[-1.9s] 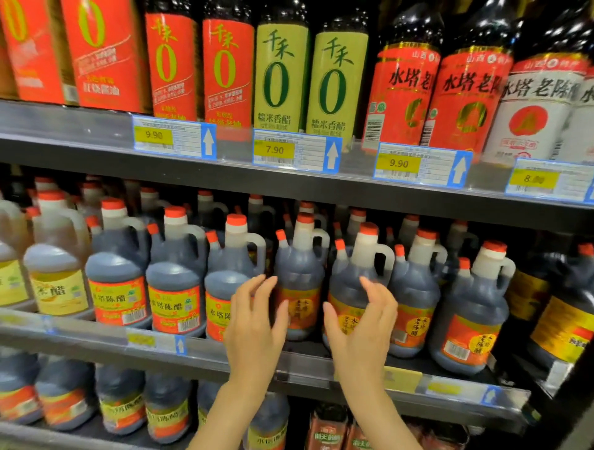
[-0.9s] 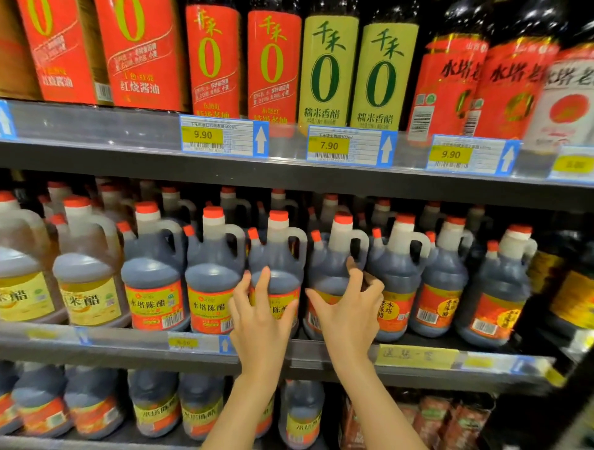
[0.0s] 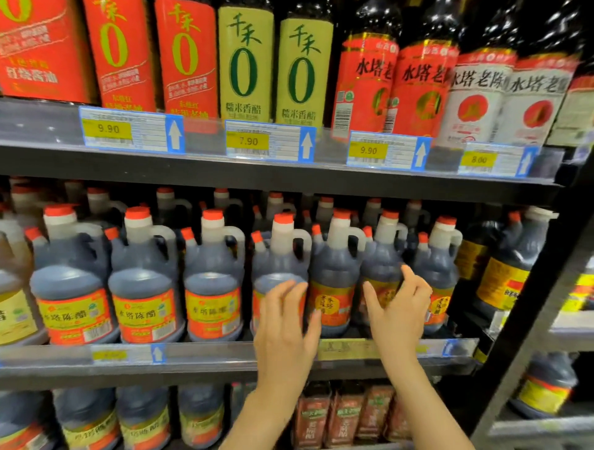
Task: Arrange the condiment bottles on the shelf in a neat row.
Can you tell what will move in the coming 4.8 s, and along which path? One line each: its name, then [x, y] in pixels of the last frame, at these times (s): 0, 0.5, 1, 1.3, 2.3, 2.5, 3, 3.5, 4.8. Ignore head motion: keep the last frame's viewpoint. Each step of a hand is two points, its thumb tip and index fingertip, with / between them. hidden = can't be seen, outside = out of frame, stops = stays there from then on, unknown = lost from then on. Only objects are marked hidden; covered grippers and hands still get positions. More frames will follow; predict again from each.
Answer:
dark vinegar jug with round emblem on orange label: [381, 276] [384, 273] [388, 275] [388, 275] [394, 283] [393, 284] [395, 285] [394, 283] [389, 286]
dark vinegar jug with round emblem on orange label: [434, 280] [434, 280] [434, 280] [434, 280] [434, 280] [434, 280] [434, 280] [433, 279] [450, 289]
left hand: [317, 305]/[301, 280] [354, 301]/[337, 257] [359, 303]/[346, 266] [357, 306]/[345, 269] [352, 310]/[343, 270] [351, 310]/[341, 269] [375, 313]/[365, 284] [407, 310]/[393, 271] [366, 341]/[363, 311]
right hand: [366, 285]/[402, 267] [362, 292]/[387, 246] [360, 298]/[394, 256] [361, 302]/[385, 259] [363, 307]/[387, 265] [361, 309]/[386, 268] [423, 290]/[452, 266] [416, 289]/[448, 258] [422, 345]/[430, 311]

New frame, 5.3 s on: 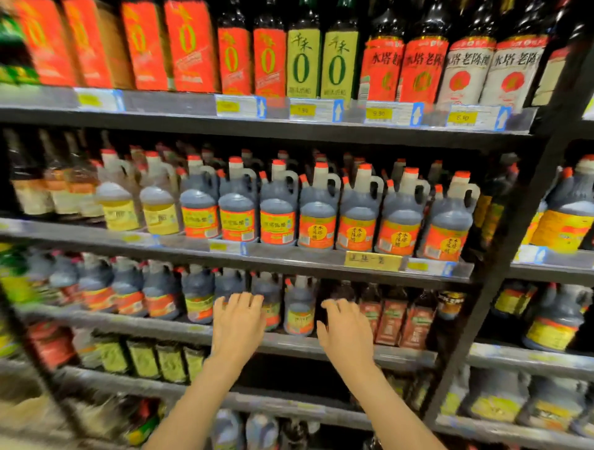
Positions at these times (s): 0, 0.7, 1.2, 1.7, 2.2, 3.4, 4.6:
small vinegar jug with yellow label: [199, 293] [199, 293] [195, 293] [196, 291] [187, 293] stops
small vinegar jug with yellow label: [230, 289] [230, 289] [225, 296] [227, 296] [220, 297] stops
small vinegar jug with yellow label: [268, 301] [268, 301] [268, 301] [268, 301] [268, 301] [261, 297] [252, 300]
left hand: [252, 320]/[252, 310] [167, 341]/[165, 329] [201, 318]/[186, 302] [206, 305]/[186, 296] [195, 309]/[176, 293] [270, 323]/[251, 300] [259, 320]/[244, 302]
right hand: [318, 339]/[325, 317] [229, 350]/[237, 327] [216, 318]/[242, 304] [216, 307]/[246, 294] [207, 312]/[240, 297] [290, 324]/[309, 313] [276, 320]/[308, 308]

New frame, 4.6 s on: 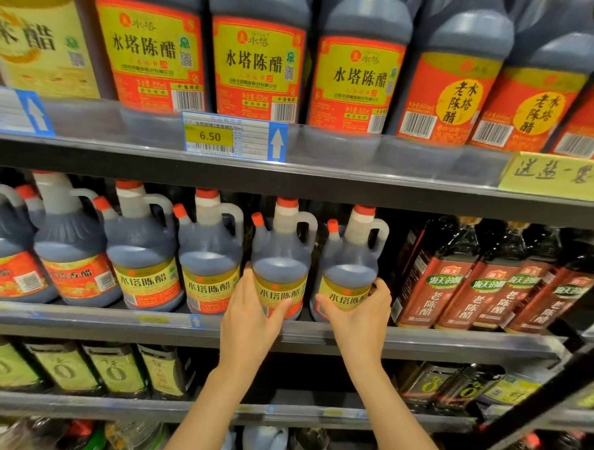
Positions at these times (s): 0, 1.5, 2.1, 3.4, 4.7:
small vinegar jug with yellow label: [280, 263] [289, 276] [289, 276] hidden hidden
left hand: [288, 297]/[256, 266] [284, 330]/[277, 315] unknown
right hand: [317, 296]/[369, 273] [381, 313]/[394, 285] unknown

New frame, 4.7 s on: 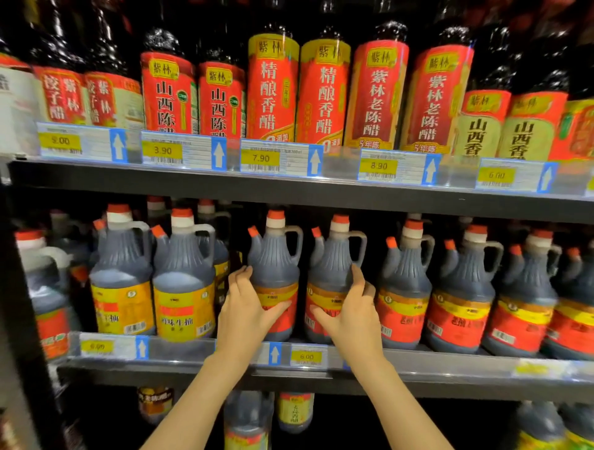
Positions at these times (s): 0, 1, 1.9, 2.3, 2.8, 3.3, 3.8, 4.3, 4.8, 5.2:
ribbed soy sauce jug with red and gold label: [274, 280] [265, 282] [264, 285] stops
ribbed soy sauce jug with red and gold label: [333, 283] [326, 287] stops
ribbed soy sauce jug with red and gold label: [404, 290] [404, 290] [404, 290] [404, 290] [406, 288] [397, 289] [392, 293] [387, 294] stops
left hand: [287, 300]/[247, 266] [276, 305]/[237, 267] [269, 319]/[236, 279] [337, 319]/[329, 293] [421, 316]/[389, 287] [419, 317]/[377, 289] [412, 314]/[368, 284] [405, 316]/[361, 284] [405, 315]/[362, 281] [400, 325]/[369, 289]
right hand: [312, 306]/[353, 261] [305, 311]/[349, 264] [320, 314]/[358, 267] [417, 321]/[438, 290] [458, 310]/[491, 276] [443, 308]/[480, 270] [437, 313]/[471, 274] [435, 317]/[471, 275] [436, 314]/[471, 272] [473, 319]/[504, 281]

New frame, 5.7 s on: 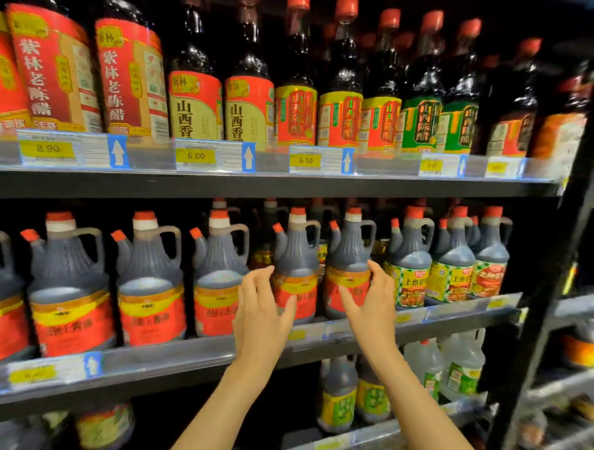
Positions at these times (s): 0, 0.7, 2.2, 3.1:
ribbed soy sauce jug with red and gold label: [296, 272] [296, 272] [284, 276] [289, 276]
left hand: [293, 298]/[272, 270] [314, 292]/[279, 267] [302, 291]/[258, 267] [295, 294]/[254, 264]
right hand: [341, 284]/[368, 257] [331, 283]/[364, 255] [324, 289]/[355, 253] [328, 291]/[360, 254]

